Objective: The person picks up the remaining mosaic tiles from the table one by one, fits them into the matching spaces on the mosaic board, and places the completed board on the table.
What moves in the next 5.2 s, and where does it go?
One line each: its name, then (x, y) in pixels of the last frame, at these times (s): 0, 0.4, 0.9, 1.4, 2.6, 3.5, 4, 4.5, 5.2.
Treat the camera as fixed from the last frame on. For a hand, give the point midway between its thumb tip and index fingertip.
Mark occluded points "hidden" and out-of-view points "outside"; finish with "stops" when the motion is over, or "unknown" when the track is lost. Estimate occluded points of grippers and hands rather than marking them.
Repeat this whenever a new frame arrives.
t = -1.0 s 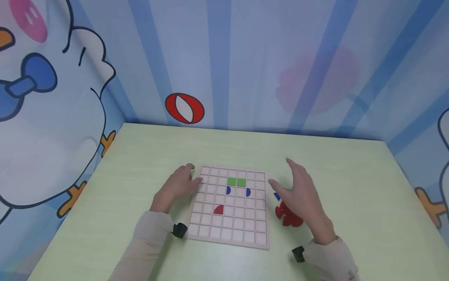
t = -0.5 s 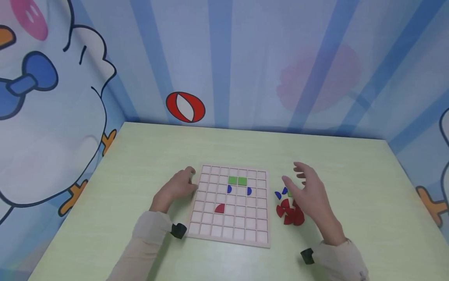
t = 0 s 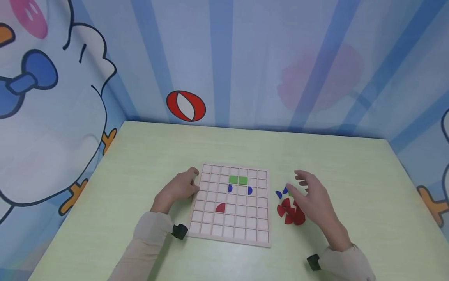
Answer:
red quarter-circle tile: hidden (297, 203) (297, 203) (298, 201) (297, 198) (285, 188) (275, 182) (261, 186) (243, 201)
right hand: (286, 175) (288, 181) (294, 193) (292, 199) (289, 196) (279, 186) (269, 181) (256, 185) (239, 199)

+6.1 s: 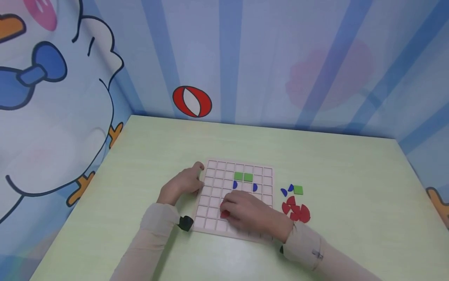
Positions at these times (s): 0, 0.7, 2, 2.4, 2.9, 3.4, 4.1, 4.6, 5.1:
right hand: (222, 209) (220, 212) (222, 206) (224, 206) (231, 204) (234, 204) (254, 196) (276, 188) (281, 200)

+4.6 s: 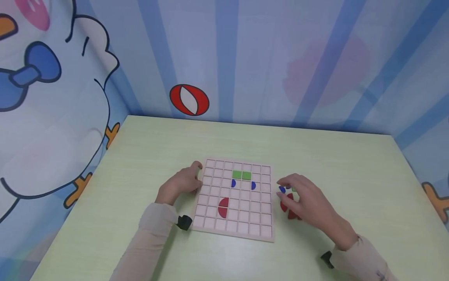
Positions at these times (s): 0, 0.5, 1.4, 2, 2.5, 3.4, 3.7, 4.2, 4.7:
red quarter-circle tile: (290, 197) (290, 200) (289, 197) (291, 198) (296, 201) (306, 207) stops
red quarter-circle tile: hidden hidden hidden (296, 211) (299, 220) stops
red quarter-circle tile: hidden hidden hidden (303, 218) (317, 231) stops
right hand: (274, 186) (280, 198) (283, 195) (284, 196) (290, 197) (301, 205) (299, 204) stops

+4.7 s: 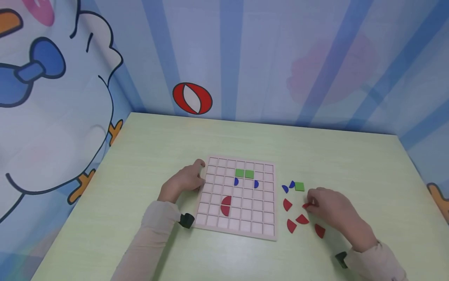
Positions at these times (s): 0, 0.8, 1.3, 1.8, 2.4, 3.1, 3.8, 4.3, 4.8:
red quarter-circle tile: (307, 205) (301, 199) (288, 193) (278, 192) (260, 202) (247, 208) (241, 209) stops
right hand: (300, 203) (296, 196) (284, 192) (275, 190) (259, 198) (247, 204) (243, 204) (240, 207) (239, 207)

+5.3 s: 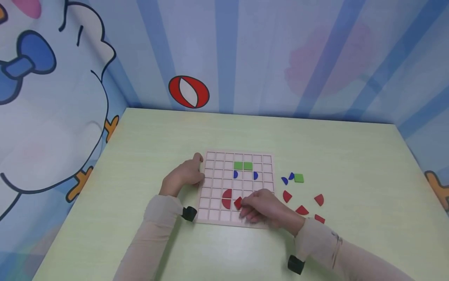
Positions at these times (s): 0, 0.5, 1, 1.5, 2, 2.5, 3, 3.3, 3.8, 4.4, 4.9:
right hand: (239, 201) (240, 198) (236, 201) (235, 200) (238, 196) (255, 192) (276, 183) (286, 182) (308, 185) (312, 196) (312, 195)

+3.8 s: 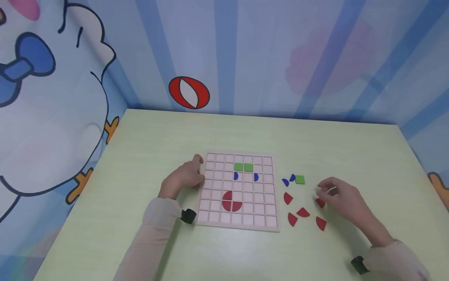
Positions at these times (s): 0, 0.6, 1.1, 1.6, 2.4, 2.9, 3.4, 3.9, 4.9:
red quarter-circle tile: (321, 203) (320, 201) (321, 201) (321, 200) (304, 187) (285, 184) (271, 181) (258, 185) (240, 196)
right hand: (309, 187) (313, 197) (313, 197) (313, 197) (297, 186) (280, 182) (267, 179) (254, 183) (238, 192)

